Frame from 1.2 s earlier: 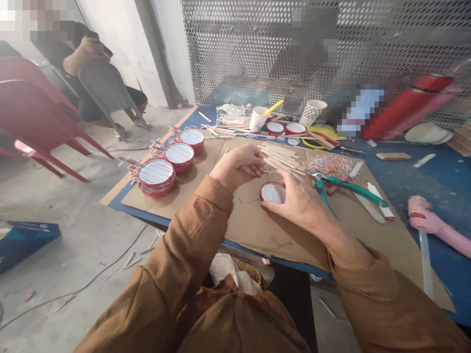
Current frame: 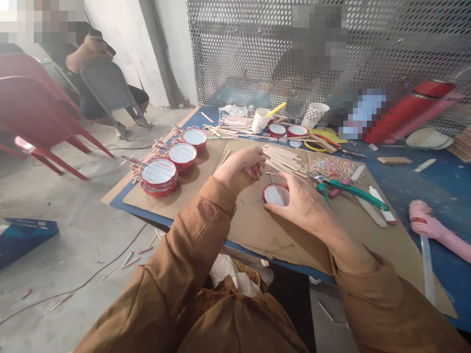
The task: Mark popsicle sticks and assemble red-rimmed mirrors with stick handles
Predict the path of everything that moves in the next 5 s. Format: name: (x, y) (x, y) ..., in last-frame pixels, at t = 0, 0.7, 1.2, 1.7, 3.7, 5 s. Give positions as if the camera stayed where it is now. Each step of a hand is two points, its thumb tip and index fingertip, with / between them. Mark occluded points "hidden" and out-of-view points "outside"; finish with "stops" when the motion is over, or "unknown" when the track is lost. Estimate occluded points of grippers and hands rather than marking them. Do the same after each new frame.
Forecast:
red-rimmed round mirror: (276, 196) (275, 195) (279, 192) (277, 193) hidden (190, 137)
right hand: (268, 202)/(276, 174) (268, 201)/(275, 174) (270, 199)/(281, 170) (271, 199)/(280, 171) (185, 171)/(172, 130) (201, 167)/(182, 125)

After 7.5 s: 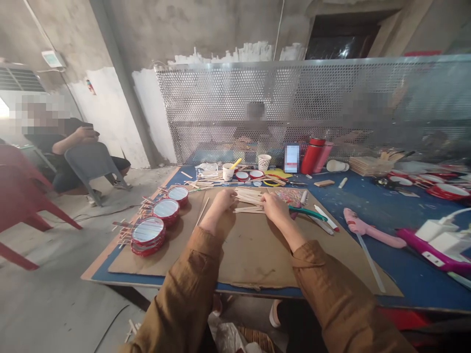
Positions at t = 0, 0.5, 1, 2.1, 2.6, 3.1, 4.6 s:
red-rimmed round mirror: (242, 176) (242, 176) (242, 176) (247, 178) (247, 180) (238, 197) (244, 198)
left hand: (239, 197)/(239, 198) (233, 205)/(230, 202) (232, 204)/(232, 197) unknown
right hand: (266, 202)/(261, 202) (263, 186)/(260, 184) (252, 180)/(249, 180) (245, 182)/(249, 179) (244, 183)/(244, 183) (241, 202)/(239, 202) (249, 196)/(249, 198)

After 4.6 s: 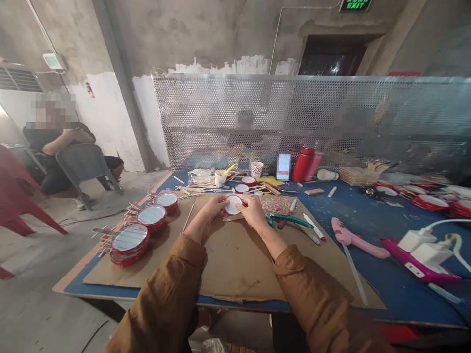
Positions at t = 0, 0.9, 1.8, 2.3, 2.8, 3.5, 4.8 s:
red-rimmed round mirror: (233, 205) (233, 199) (234, 202) (236, 205) (244, 210) (240, 214) (239, 214)
right hand: (238, 204)/(238, 205) (267, 211)/(270, 214) (271, 209)/(267, 207) (273, 204)/(271, 206) (267, 196)/(267, 197) (268, 201)/(265, 202) (262, 207)/(261, 210)

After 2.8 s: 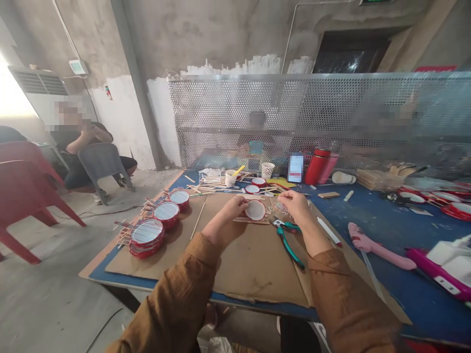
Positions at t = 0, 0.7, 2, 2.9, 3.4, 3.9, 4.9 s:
red-rimmed round mirror: (255, 211) (251, 215) (250, 214) (250, 219) (247, 216) (246, 213) (244, 215)
right hand: (278, 197)/(278, 199) (279, 203)/(276, 204) (272, 209)/(272, 211) (251, 203)/(253, 209) (253, 196)/(254, 205) (249, 202)/(257, 210) (251, 199)/(251, 204)

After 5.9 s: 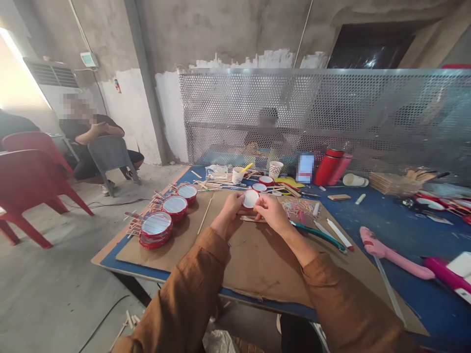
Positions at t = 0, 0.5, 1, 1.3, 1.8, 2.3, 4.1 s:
red-rimmed round mirror: (250, 199) (248, 199) (242, 195) (242, 199) (240, 200) (243, 203) (251, 207)
right hand: (254, 208)/(256, 208) (245, 216)/(249, 213) (255, 210)/(256, 208) (295, 198)/(293, 198) (280, 210)/(280, 211) (282, 209)/(281, 212) (261, 202)/(262, 206)

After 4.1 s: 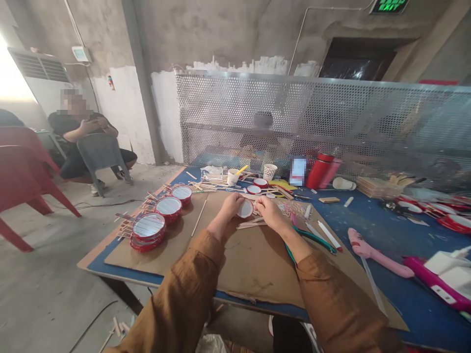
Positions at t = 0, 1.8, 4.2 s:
red-rimmed round mirror: (245, 209) (238, 197) (250, 209)
left hand: (244, 200)/(244, 202) (236, 189)/(236, 189) (246, 196)/(244, 199)

